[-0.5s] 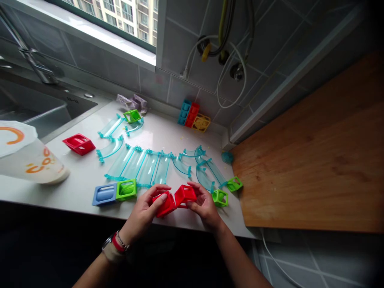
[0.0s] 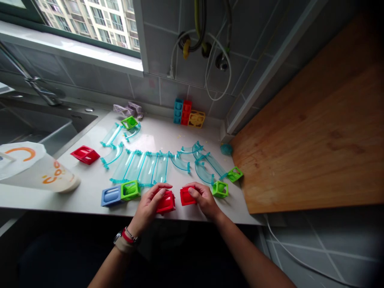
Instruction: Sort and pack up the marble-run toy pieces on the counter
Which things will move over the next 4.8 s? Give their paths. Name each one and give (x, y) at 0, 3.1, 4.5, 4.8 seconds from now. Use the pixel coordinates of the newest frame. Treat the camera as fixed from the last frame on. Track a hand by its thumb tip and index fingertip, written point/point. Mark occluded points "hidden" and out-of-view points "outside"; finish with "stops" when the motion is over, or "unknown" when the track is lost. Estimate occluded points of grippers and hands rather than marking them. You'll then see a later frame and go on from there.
red cube block: (166, 202) hidden (180, 177) (183, 175)
red cube block: (188, 196) hidden (192, 182) (195, 181)
red cube block: (85, 154) (100, 142) (167, 149) (164, 160)
left hand: (165, 190)/(170, 190) (98, 146)/(98, 134) (158, 161)/(149, 139) (160, 162)/(148, 150)

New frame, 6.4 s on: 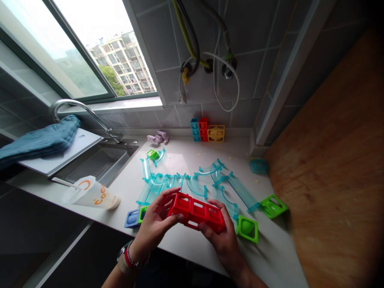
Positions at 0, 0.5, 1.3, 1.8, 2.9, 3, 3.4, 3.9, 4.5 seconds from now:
red cube block: (198, 212) (196, 223) (191, 220) (193, 219) (200, 222) (200, 224) (186, 228) (189, 229) (171, 143)
red cube block: (215, 219) (211, 228) (208, 223) (210, 225) (212, 233) (212, 234) (197, 244) (198, 246) (172, 154)
red cube block: (181, 206) (178, 218) (171, 215) (176, 213) (185, 213) (185, 216) (173, 211) (178, 212) (169, 132)
left hand: (183, 214)/(180, 190) (180, 232)/(180, 201) (185, 232)/(180, 201) (188, 222)/(181, 199) (201, 227)/(201, 205) (202, 233)/(202, 207) (183, 218)/(188, 208) (187, 217)/(192, 210) (179, 146)/(173, 135)
right hand: (202, 224)/(210, 203) (206, 220)/(199, 214) (194, 240)/(201, 209) (196, 228)/(200, 213) (212, 207)/(192, 215) (212, 208)/(193, 213) (198, 248)/(190, 214) (192, 238)/(189, 219) (179, 256)/(182, 226)

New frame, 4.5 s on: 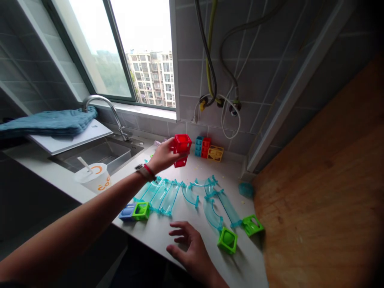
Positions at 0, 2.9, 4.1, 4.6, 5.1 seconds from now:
red cube block: (181, 152) (192, 145) stops
red cube block: (180, 161) (192, 152) stops
red cube block: (182, 143) (193, 139) stops
left hand: (188, 155)/(185, 146) (193, 145)/(191, 143) (195, 148)/(194, 147) (197, 149)/(193, 141) (111, 230)/(120, 225)

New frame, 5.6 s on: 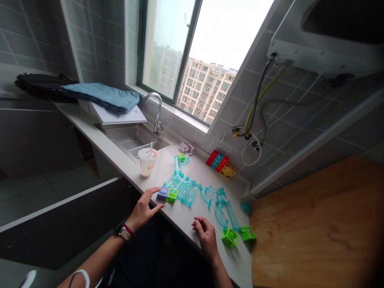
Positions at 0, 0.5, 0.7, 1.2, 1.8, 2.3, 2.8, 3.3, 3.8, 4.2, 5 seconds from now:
blue cube block: (163, 194) (165, 194) (165, 195) (166, 195) (164, 197) (163, 194) (190, 209) (195, 217) (195, 218) (195, 218) (203, 223)
green cube block: (172, 195) (172, 195) (172, 194) (173, 195) (172, 196) (171, 189) (197, 200) (202, 210) (203, 213) (203, 213) (210, 217)
left hand: (163, 202)/(162, 189) (168, 201)/(175, 188) (169, 197)/(176, 189) (172, 201)/(178, 190) (172, 201)/(177, 192) (174, 192)/(170, 183) (197, 195)/(199, 193) (202, 202)/(205, 204) (203, 206)/(207, 205) (203, 207)/(207, 206) (214, 214)/(215, 211)
right hand: (196, 220)/(193, 219) (195, 220)/(193, 219) (196, 220)/(193, 219) (195, 217)/(192, 216) (180, 205)/(179, 191) (182, 206)/(182, 191) (214, 221)/(212, 216) (229, 242)/(237, 237) (230, 241)/(238, 234) (228, 239)/(240, 230) (235, 234)/(233, 239)

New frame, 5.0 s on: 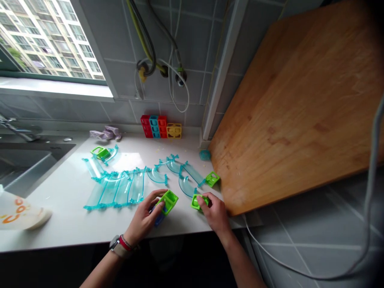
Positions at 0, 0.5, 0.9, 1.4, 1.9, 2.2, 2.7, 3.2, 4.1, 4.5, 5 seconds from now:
blue cube block: (158, 218) (152, 213) (153, 216) (149, 216) (145, 216) (141, 217) (144, 225) stops
green cube block: (168, 202) (168, 207) (161, 214) (161, 213) (152, 210) (150, 210) (149, 212) (147, 209) stops
green cube block: (199, 202) (185, 202) (174, 212) (175, 211) (169, 204) (167, 204) (158, 198) (154, 195) stops
green cube block: (212, 179) (212, 179) (212, 179) (212, 179) (212, 179) (212, 180) (210, 184) (212, 175) (174, 161) (174, 161) (178, 157)
left hand: (164, 201)/(168, 192) (167, 213)/(172, 197) (168, 223)/(170, 205) (167, 220)/(169, 203) (160, 216)/(155, 197) (157, 216)/(152, 199) (148, 209)/(150, 196) (148, 204)/(149, 196) (148, 204)/(151, 195) (146, 204)/(150, 195) (144, 203)/(150, 194)
right hand: (198, 197)/(200, 201) (187, 190)/(182, 200) (175, 206)/(173, 210) (176, 203)/(175, 206) (205, 193)/(207, 189) (207, 189)/(212, 176) (210, 188)/(214, 191) (206, 191)/(213, 184) (209, 191)/(207, 187) (184, 162)/(185, 151) (182, 158)/(183, 152)

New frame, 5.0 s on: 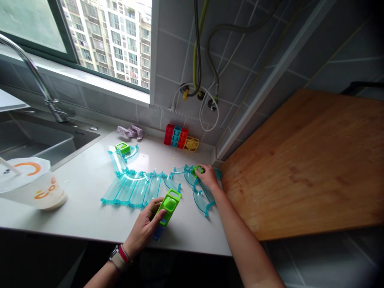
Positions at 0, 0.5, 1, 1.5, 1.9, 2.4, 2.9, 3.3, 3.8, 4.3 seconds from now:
blue cube block: (158, 231) (155, 232) (161, 224) (158, 222) (157, 220) (157, 226) (160, 227) (161, 225) (163, 227) (164, 223)
green cube block: (164, 214) (160, 217) (164, 209) (159, 211) (156, 210) (158, 210) (162, 211) stops
green cube block: (171, 201) (168, 201) (166, 193) (160, 196) (154, 195) (158, 195) (163, 195) (163, 195) (163, 197) (160, 198)
green cube block: (199, 170) (205, 164) (189, 206) (185, 206) (181, 207) (177, 207) (185, 205) (180, 209) (180, 208) (179, 204)
left hand: (165, 208)/(167, 200) (162, 210)/(166, 200) (161, 200)/(164, 194) (157, 204)/(157, 197) (149, 200)/(152, 194) (157, 200)/(159, 191) (159, 201)/(161, 197) (161, 201)/(161, 197) (168, 208)/(162, 197) (170, 209)/(161, 195)
right hand: (197, 171)/(198, 166) (208, 164)/(211, 160) (193, 204)/(189, 195) unknown

